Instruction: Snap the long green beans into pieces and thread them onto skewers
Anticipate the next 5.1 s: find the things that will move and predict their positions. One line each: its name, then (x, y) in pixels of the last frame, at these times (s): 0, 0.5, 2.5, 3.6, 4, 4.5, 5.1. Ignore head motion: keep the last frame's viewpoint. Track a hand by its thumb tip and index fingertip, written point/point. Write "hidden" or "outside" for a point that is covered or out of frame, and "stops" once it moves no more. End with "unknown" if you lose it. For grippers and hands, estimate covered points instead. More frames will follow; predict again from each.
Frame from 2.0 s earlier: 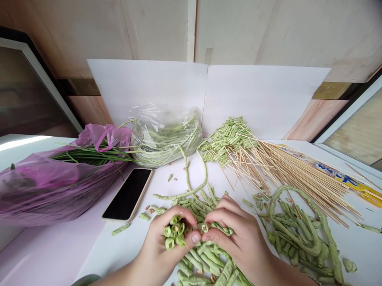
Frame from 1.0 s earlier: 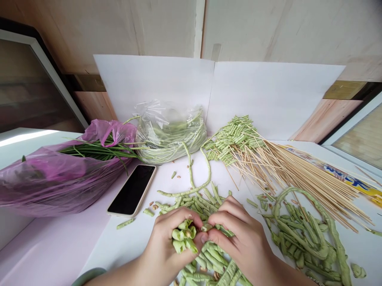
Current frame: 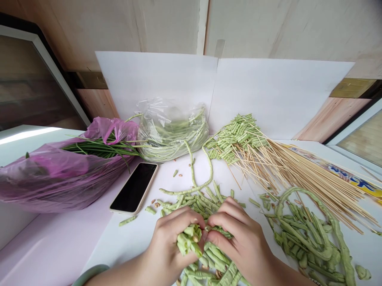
bunch of snapped green bean pieces: (189, 239) (190, 239) (176, 196) hidden hidden hidden hidden
short green bean piece: hidden hidden hidden (210, 210) (208, 216) (210, 247) (242, 239)
left hand: (205, 236)/(203, 237) (203, 236)/(202, 239) (191, 195)/(188, 191) (203, 220)/(197, 206) (200, 219)/(201, 221) (228, 254)/(204, 257) (214, 246)/(197, 257)
right hand: (211, 219)/(214, 236) (210, 220)/(213, 236) (264, 211)/(272, 223) (223, 209)/(218, 216) (228, 214)/(213, 208) (219, 242)/(216, 250) (238, 242)/(245, 254)

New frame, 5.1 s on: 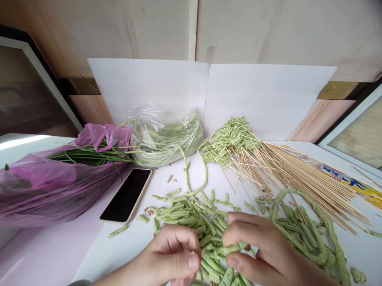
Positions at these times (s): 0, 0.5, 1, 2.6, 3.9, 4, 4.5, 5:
short green bean piece: (232, 249) (221, 229) (205, 247) (244, 210) hidden hidden hidden hidden
pale green bean piece: hidden hidden hidden hidden (206, 278) (204, 257) (219, 259) (236, 216)
curved green bean segment: hidden hidden hidden hidden hidden hidden (187, 275) (189, 233)
left hand: (202, 259)/(187, 270) (190, 208)/(203, 232) (177, 203)/(204, 211) (189, 215)/(184, 210) (211, 268)/outside (204, 240)/(187, 275) outside (201, 243)/(197, 237)
right hand: (226, 253)/(235, 265) (213, 235)/(214, 234) (199, 248)/(193, 248) (252, 218)/(231, 196) unknown

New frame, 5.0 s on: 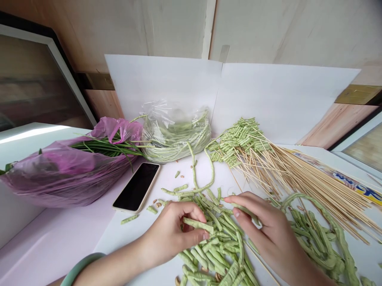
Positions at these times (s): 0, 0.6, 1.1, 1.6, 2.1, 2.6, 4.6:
curved green bean segment: (198, 225) (217, 224) (215, 242) (219, 248) (241, 207) hidden (233, 256)
left hand: (209, 235)/(205, 229) (208, 229)/(207, 219) (217, 243)/(205, 249) (223, 263)/(208, 271) outside outside/(223, 285) unknown
right hand: (238, 208)/(225, 205) (223, 224)/(213, 210) (219, 233)/(219, 248) (219, 249)/(221, 253) (248, 191)/(244, 202) unknown

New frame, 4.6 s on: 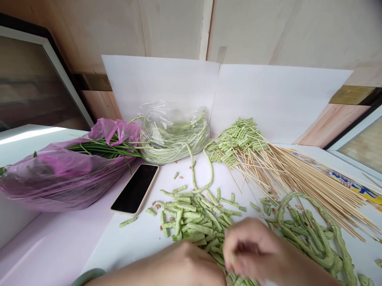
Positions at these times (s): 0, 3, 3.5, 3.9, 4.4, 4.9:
long green bean: (210, 183) (212, 183) (214, 199) (215, 198) (221, 187) (229, 184)

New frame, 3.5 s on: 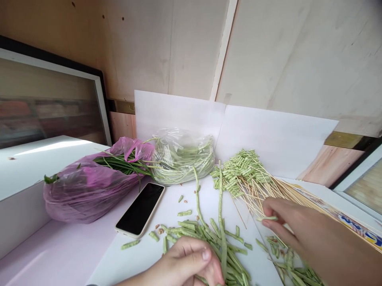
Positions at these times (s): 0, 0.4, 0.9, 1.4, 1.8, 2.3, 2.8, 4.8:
long green bean: (222, 226) (223, 226) (228, 215) (236, 213) (235, 212) (235, 217) (236, 218) (216, 224)
handful of snapped green bean pieces: hidden hidden hidden hidden (190, 232) (199, 246) hidden (193, 278)
left hand: (208, 245)/(217, 281) (222, 283)/(206, 259) (221, 262)/(206, 278) unknown

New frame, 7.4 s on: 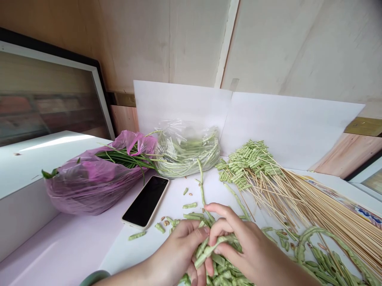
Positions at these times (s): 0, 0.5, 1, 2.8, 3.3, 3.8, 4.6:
long green bean: (227, 238) (226, 244) (229, 261) hidden hidden hidden hidden
handful of snapped green bean pieces: (202, 248) (206, 240) hidden hidden outside (205, 274) (200, 225)
long green bean: hidden hidden hidden hidden (218, 244) (227, 246) (221, 236)
left hand: (213, 220)/(211, 239) (229, 254)/(215, 255) unknown
right hand: (224, 241)/(199, 210) (227, 248)/(219, 239) (215, 265)/(246, 281) unknown

